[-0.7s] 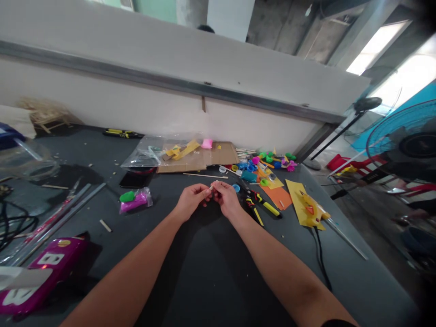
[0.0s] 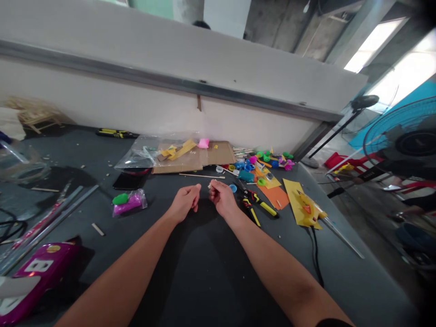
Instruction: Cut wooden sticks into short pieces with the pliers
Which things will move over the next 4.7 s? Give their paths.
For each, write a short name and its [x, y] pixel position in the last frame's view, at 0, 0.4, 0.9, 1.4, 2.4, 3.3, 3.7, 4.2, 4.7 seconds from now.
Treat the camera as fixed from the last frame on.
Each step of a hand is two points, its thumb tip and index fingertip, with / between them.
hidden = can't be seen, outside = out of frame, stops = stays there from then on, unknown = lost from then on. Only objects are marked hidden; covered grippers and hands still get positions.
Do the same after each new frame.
left hand: [202, 188]/[199, 200] [206, 190]/[207, 195] [205, 191]/[205, 195] [205, 192]/[206, 194] [204, 190]/[206, 196] [204, 192]/[203, 201] [206, 193]/[206, 193] [205, 192]/[205, 192] [208, 193]/[209, 193]
right hand: [212, 181]/[213, 186] [208, 184]/[210, 191] [205, 183]/[206, 190] [206, 183]/[206, 190] [204, 192]/[201, 192] [204, 188]/[204, 187] [203, 186]/[205, 189] [241, 214]/[252, 193] [243, 209]/[238, 195]

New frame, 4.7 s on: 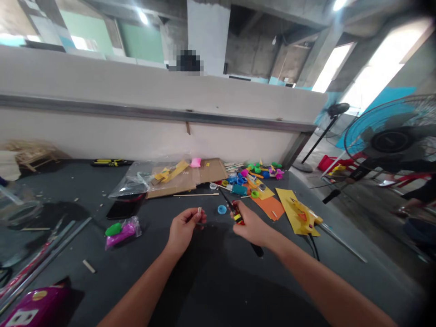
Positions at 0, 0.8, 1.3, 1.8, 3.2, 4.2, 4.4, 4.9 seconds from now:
black, yellow and red pliers: [236, 215] [221, 226] [221, 227] [224, 221] [222, 229] stops
right hand: [237, 226]/[231, 212] [227, 240]/[222, 220] [227, 240]/[222, 224] [227, 234]/[225, 219] [225, 243]/[220, 223] [225, 240]/[224, 225] [224, 240]/[223, 223] [222, 244]/[220, 225]

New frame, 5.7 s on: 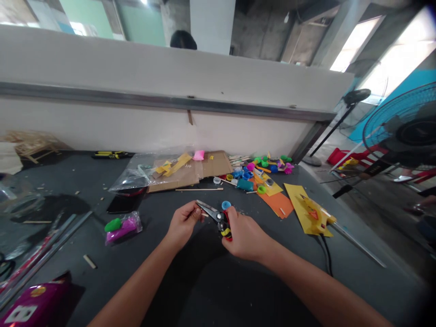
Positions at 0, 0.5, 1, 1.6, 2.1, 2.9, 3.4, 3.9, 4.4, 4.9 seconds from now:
black, yellow and red pliers: [223, 224] [222, 224] [222, 225] [221, 224] [222, 224] [239, 202] [242, 207] [255, 210] stops
short wooden stick pieces: [204, 213] [203, 213] [204, 215] [204, 213] [203, 212] [204, 205] [209, 206] [222, 212] stops
small blue plastic cap: [226, 205] [226, 205] [226, 205] [226, 205] [226, 205] [226, 205] [224, 211] [219, 214] stops
left hand: [203, 209]/[204, 216] [204, 210]/[205, 214] [205, 211]/[206, 215] [204, 210]/[206, 215] [205, 210]/[206, 215] [203, 205]/[207, 207] [209, 208]/[211, 206] [220, 214]/[223, 222] [223, 219]/[223, 221] [223, 220]/[224, 221]
right hand: [226, 237]/[226, 218] [224, 238]/[224, 219] [224, 240]/[223, 221] [224, 239]/[224, 220] [224, 238]/[224, 218] [235, 212]/[241, 200] [234, 214]/[236, 201] [225, 209]/[222, 210] [224, 208]/[221, 210] [223, 213]/[222, 212]

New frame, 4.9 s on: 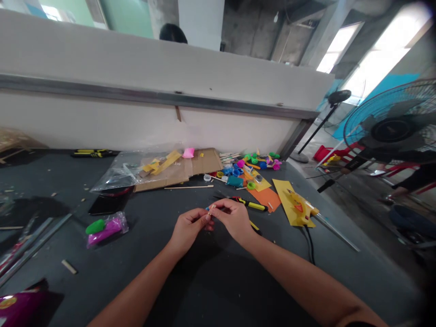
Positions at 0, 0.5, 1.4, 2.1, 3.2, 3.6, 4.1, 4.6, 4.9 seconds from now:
black, yellow and red pliers: [244, 206] [244, 206] [226, 204] [214, 219] [214, 219] [215, 218] [215, 218] [231, 203] [241, 204]
short wooden stick pieces: [210, 212] [209, 211] [184, 200] [185, 201] [184, 202] [184, 203] [185, 204] [185, 203] [199, 208]
left hand: [212, 216]/[213, 218] [211, 218]/[211, 209] [188, 202]/[185, 203] [187, 204]/[186, 202] [185, 205]/[185, 203] [186, 205]/[184, 204] [188, 204]/[187, 203] [186, 200]/[187, 197] [197, 206]/[196, 207]
right hand: [212, 210]/[210, 209] [209, 212]/[207, 212] [230, 217]/[227, 204] [219, 231]/[216, 214] [217, 230]/[215, 214] [218, 229]/[216, 214] [219, 226]/[218, 215] [228, 213]/[233, 196] [207, 217]/[210, 207]

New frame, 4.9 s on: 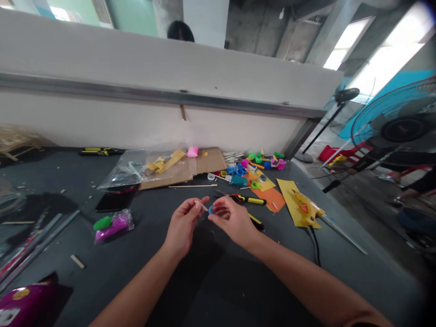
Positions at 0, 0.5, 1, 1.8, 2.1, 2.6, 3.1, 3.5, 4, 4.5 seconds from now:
black, yellow and red pliers: [244, 203] [244, 203] [244, 203] [237, 201] [219, 212] [217, 217] [217, 220] stops
short wooden stick pieces: [204, 207] [214, 210] [215, 209] [185, 196] [191, 200] [188, 202] stops
left hand: [202, 204]/[201, 206] [213, 212]/[211, 212] [212, 211]/[213, 216] [183, 194]/[185, 208] [189, 198]/[191, 206] [190, 201]/[193, 204] [190, 204]/[192, 208] stops
right hand: [212, 216]/[215, 206] [218, 211]/[216, 208] [218, 210]/[218, 203] [241, 212]/[242, 199] [226, 228]/[224, 209] [225, 232]/[223, 210] [223, 237]/[222, 216] [221, 240]/[223, 221] [222, 234]/[222, 213] [222, 238]/[222, 219]

